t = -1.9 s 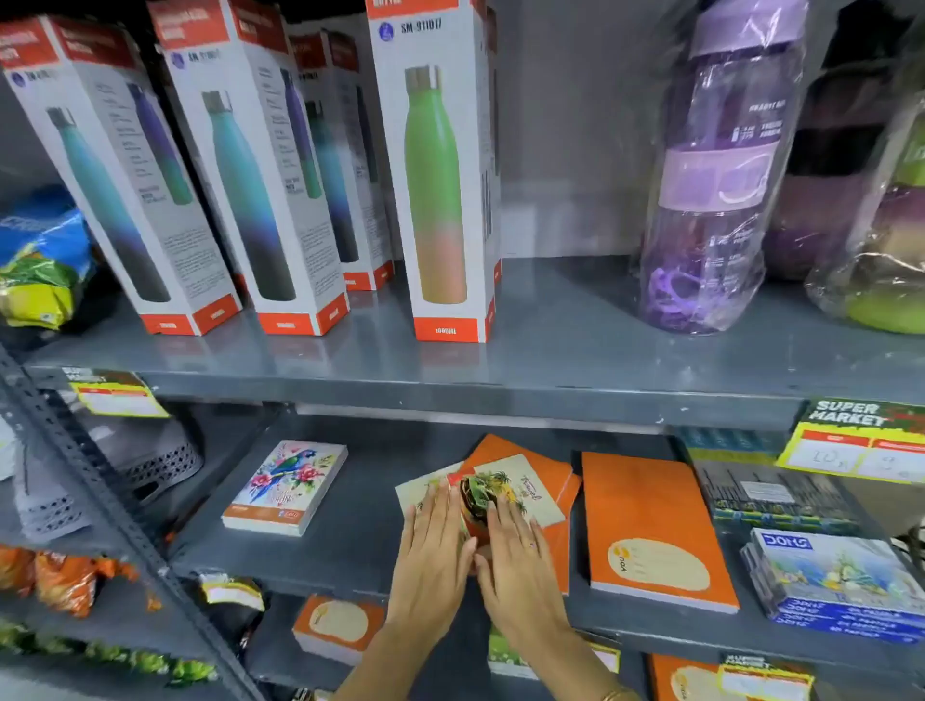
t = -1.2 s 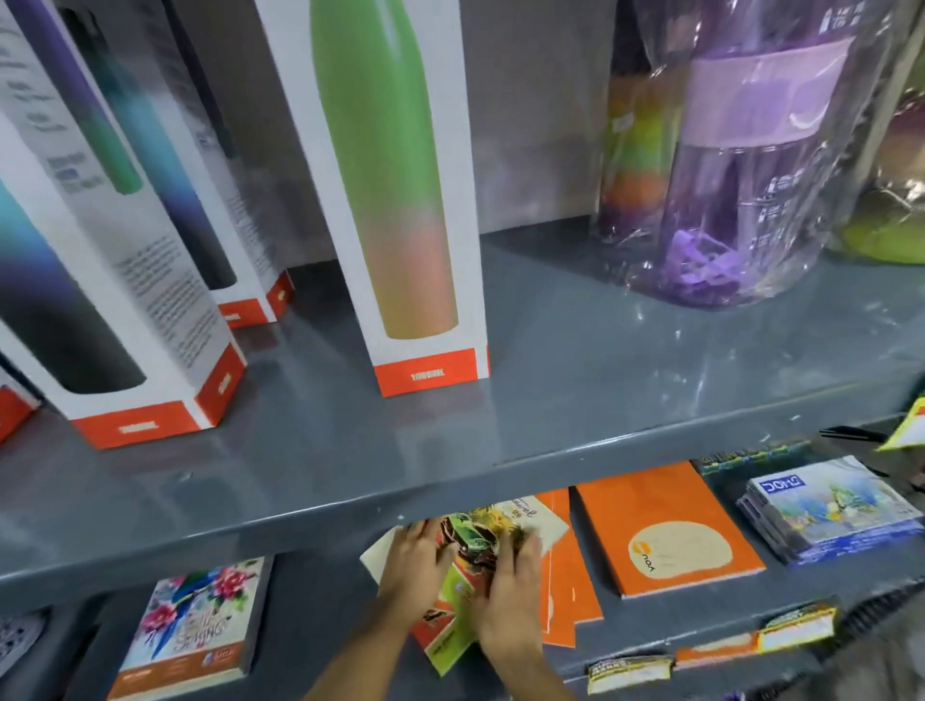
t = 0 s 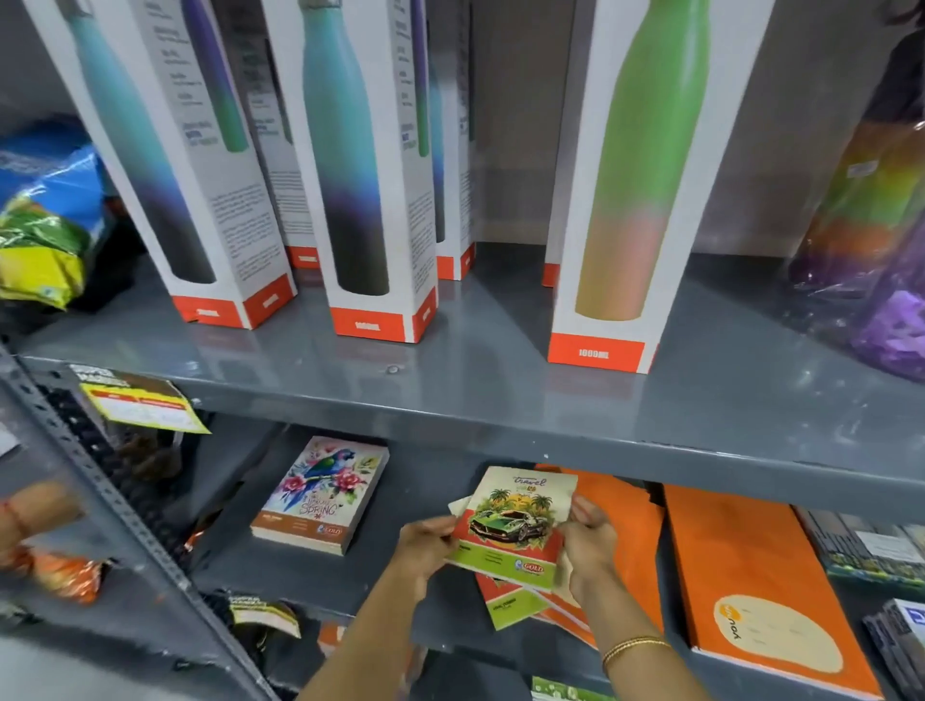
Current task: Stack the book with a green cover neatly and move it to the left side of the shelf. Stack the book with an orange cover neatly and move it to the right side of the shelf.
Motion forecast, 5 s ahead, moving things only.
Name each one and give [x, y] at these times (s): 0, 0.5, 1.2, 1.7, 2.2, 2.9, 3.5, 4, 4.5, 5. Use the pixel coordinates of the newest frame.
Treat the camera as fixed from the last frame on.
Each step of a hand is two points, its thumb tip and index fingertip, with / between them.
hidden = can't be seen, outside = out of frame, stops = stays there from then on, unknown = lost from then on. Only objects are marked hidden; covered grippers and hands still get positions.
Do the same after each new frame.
green car-cover notebook: [513, 523] [340, 491] [307, 481] [310, 486] [309, 486] [320, 500] stops
orange notebook: [607, 542] [607, 542] [607, 542] [607, 542] [607, 542] [581, 545] [600, 560] [678, 554] [778, 589] [772, 583]
left hand: [450, 546]/[461, 528] [287, 505]/[289, 485] [268, 499]/[279, 481] [255, 510]/[269, 492] [260, 501]/[266, 488] [512, 531]/[519, 509] [527, 553]/[534, 543] [612, 550]/[598, 535] [704, 586]/[691, 581] [702, 570]/[712, 576]
right hand: [557, 530]/[563, 498] [381, 502]/[379, 463] [344, 492]/[334, 473] [341, 500]/[351, 467] [352, 492]/[346, 471] [604, 579]/[623, 561] [663, 584]/[658, 562] [766, 575]/[753, 548] [837, 617]/[824, 606] [839, 615]/[827, 613]

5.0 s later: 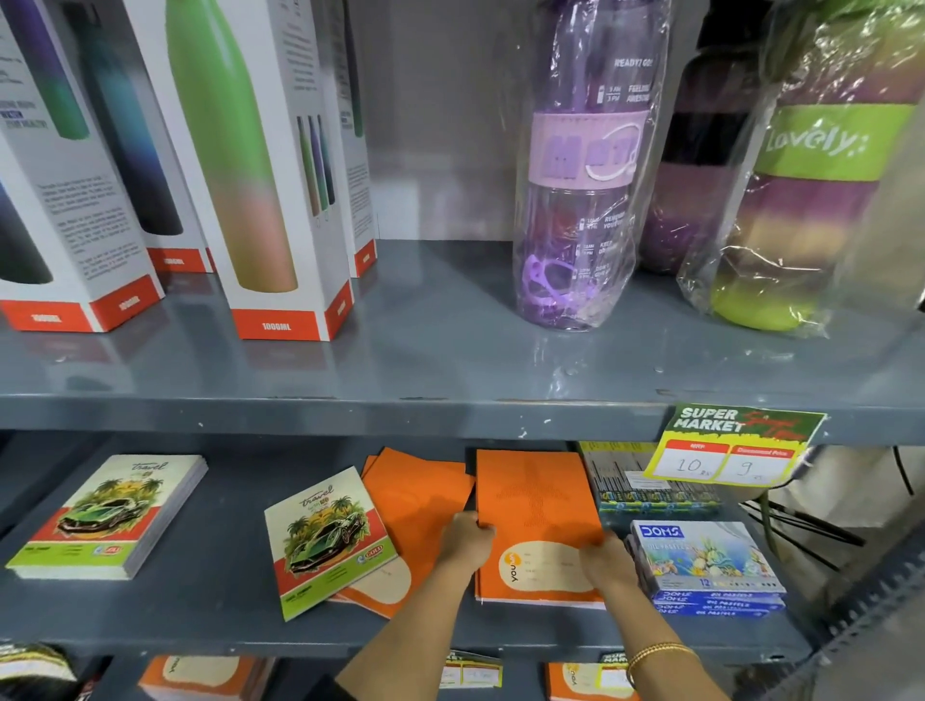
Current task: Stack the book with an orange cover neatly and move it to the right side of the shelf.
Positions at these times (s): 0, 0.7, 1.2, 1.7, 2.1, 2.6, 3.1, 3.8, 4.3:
green car-cover notebook: [328, 541] [327, 530] [305, 509] [112, 506] [115, 512] [104, 510] stops
orange notebook: [406, 523] [406, 523] [406, 523] [401, 531] [396, 537] [391, 545] [385, 536] [382, 519] [516, 520]
left hand: [487, 525]/[495, 529] [311, 540]/[276, 545] [229, 531]/[243, 518] [27, 513]/[42, 508] [40, 518]/[61, 502] [290, 501]/[301, 495] [334, 533]/[351, 524] [321, 508]/[338, 500] [447, 506]/[456, 498]
right hand: [589, 542]/[588, 542] [481, 516]/[498, 480] [313, 503]/[308, 517] [137, 513]/[137, 506] [119, 523]/[127, 509] [358, 531]/[385, 515] [414, 544]/[446, 520] [443, 499]/[442, 461] [573, 511]/[559, 494]

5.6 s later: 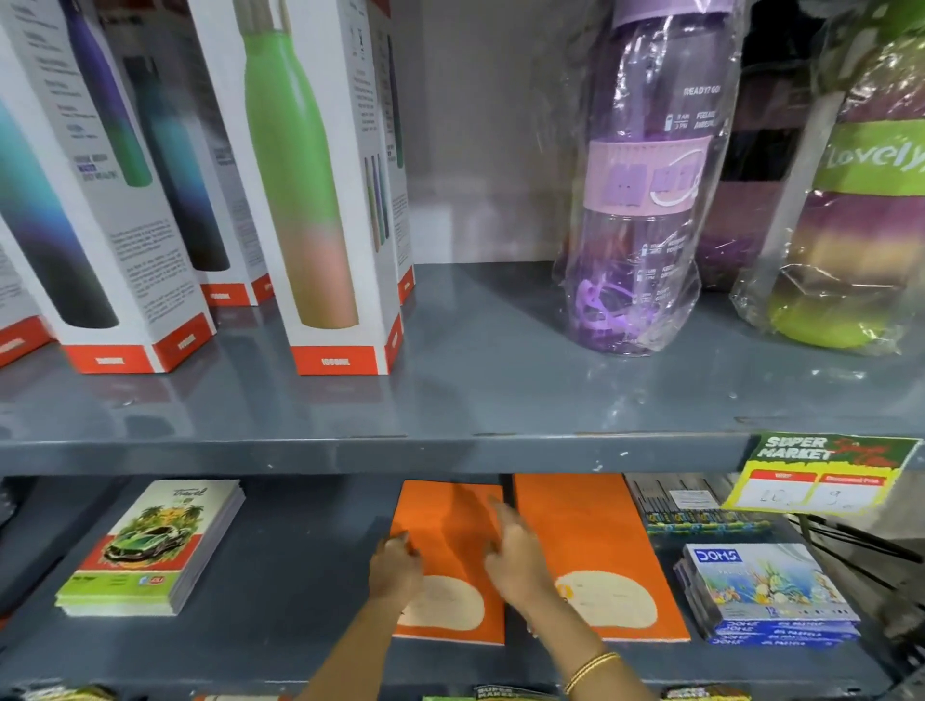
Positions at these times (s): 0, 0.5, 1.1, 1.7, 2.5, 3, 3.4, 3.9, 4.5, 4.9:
orange notebook: [449, 559] [461, 569] [452, 559] [584, 550] [571, 550] [573, 549] [575, 544] [577, 538] [567, 527] [570, 527]
left hand: [404, 550]/[410, 550] [394, 558]/[404, 539] [374, 534]/[392, 523] [528, 541]/[548, 532] [547, 542]/[548, 531] [596, 650]/[531, 521] [576, 645]/[533, 517] [580, 647]/[523, 518] [579, 642]/[529, 523] [562, 643]/[522, 521]
right hand: [481, 549]/[486, 496] [462, 562]/[484, 531] [489, 524]/[486, 502] [638, 543]/[626, 528] [646, 544]/[639, 541] [637, 537]/[637, 541] [631, 528]/[636, 535] [601, 549]/[624, 517] [635, 652]/[648, 519] [632, 640]/[651, 547]

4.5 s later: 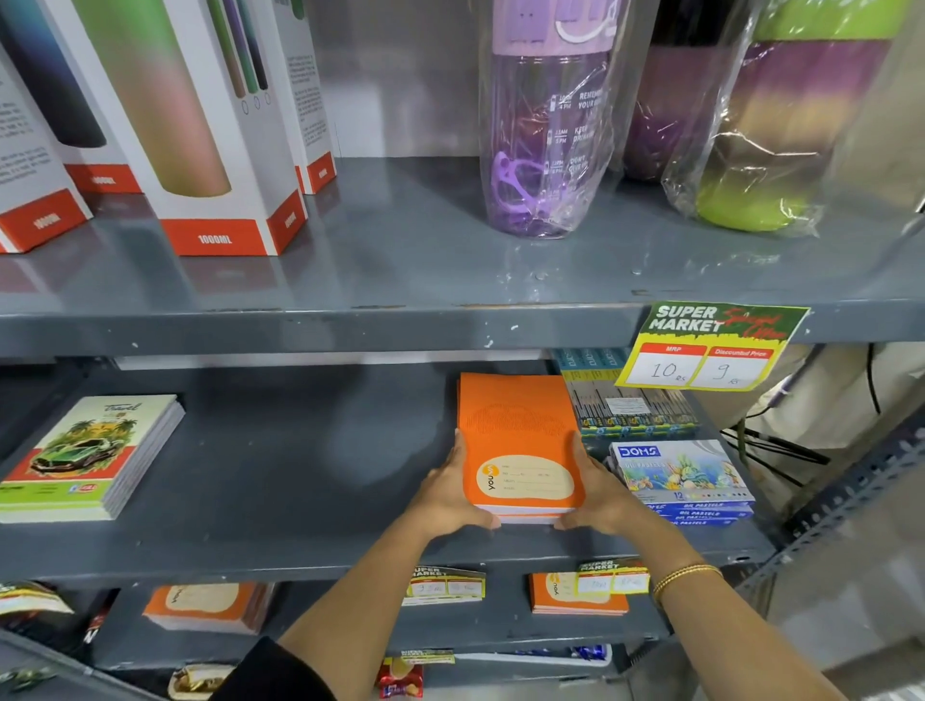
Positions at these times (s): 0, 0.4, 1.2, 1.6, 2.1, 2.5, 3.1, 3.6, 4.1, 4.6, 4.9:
left hand: [502, 527]/[463, 426] [487, 528]/[456, 424] [497, 513]/[479, 459] [487, 528]/[465, 461] [488, 521]/[472, 472] [487, 521]/[471, 468] [492, 510]/[476, 468] [490, 516]/[463, 464] [484, 510]/[454, 457] [476, 510]/[453, 464] [475, 509]/[452, 465]
right hand: [553, 533]/[576, 420] [552, 523]/[579, 445] [558, 513]/[570, 472] [556, 524]/[575, 480] [558, 522]/[575, 488] [566, 525]/[577, 490] [566, 514]/[573, 487] [564, 519]/[576, 482] [560, 515]/[595, 467] stops

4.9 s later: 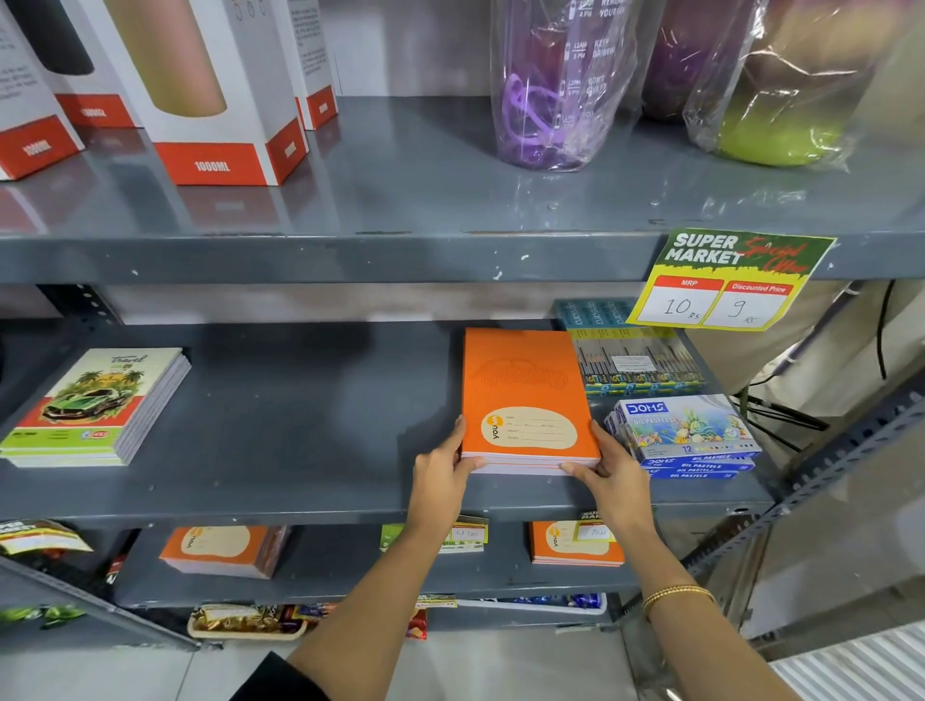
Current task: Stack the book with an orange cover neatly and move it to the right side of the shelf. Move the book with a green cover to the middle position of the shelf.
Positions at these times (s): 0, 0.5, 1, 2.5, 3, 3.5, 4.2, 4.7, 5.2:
green car-cover notebook: [90, 403] [90, 403] [90, 403] [90, 403] [90, 403] [111, 402] [113, 403] [119, 406] [111, 404]
orange notebook: [526, 395] [526, 396] [526, 395] [526, 397] [491, 382] stops
left hand: [480, 459]/[457, 417] [478, 465]/[468, 433] [479, 466]/[471, 439] [479, 385]/[469, 390] [286, 376]/[290, 380] [7, 434]/[10, 420] [39, 467]/[29, 425] [35, 460]/[30, 424] [24, 464]/[25, 434]
right hand: [567, 467]/[595, 426] [577, 473]/[600, 445] [575, 473]/[594, 447] [576, 412]/[585, 417] unknown

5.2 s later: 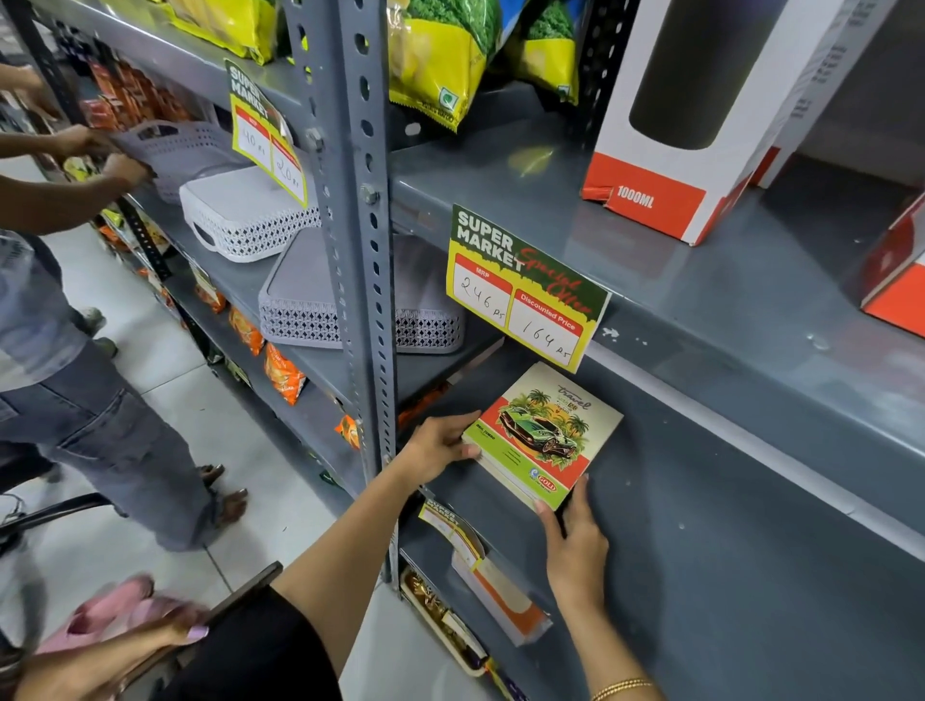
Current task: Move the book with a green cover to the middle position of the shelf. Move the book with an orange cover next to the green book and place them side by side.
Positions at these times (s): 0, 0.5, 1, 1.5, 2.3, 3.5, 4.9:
green car-cover notebook: [542, 432] [541, 433] [541, 432] [541, 432] [620, 500] [774, 596] [807, 620]
left hand: [474, 457]/[476, 420] [476, 454]/[488, 422] [478, 453]/[476, 413] [498, 403]/[489, 400] [568, 465]/[584, 471] [716, 556]/[700, 542] outside
right hand: [541, 506]/[580, 471] [536, 504]/[575, 475] [539, 505]/[582, 471] [553, 474]/[583, 464] [629, 547]/[651, 524] [837, 649]/[830, 640] outside

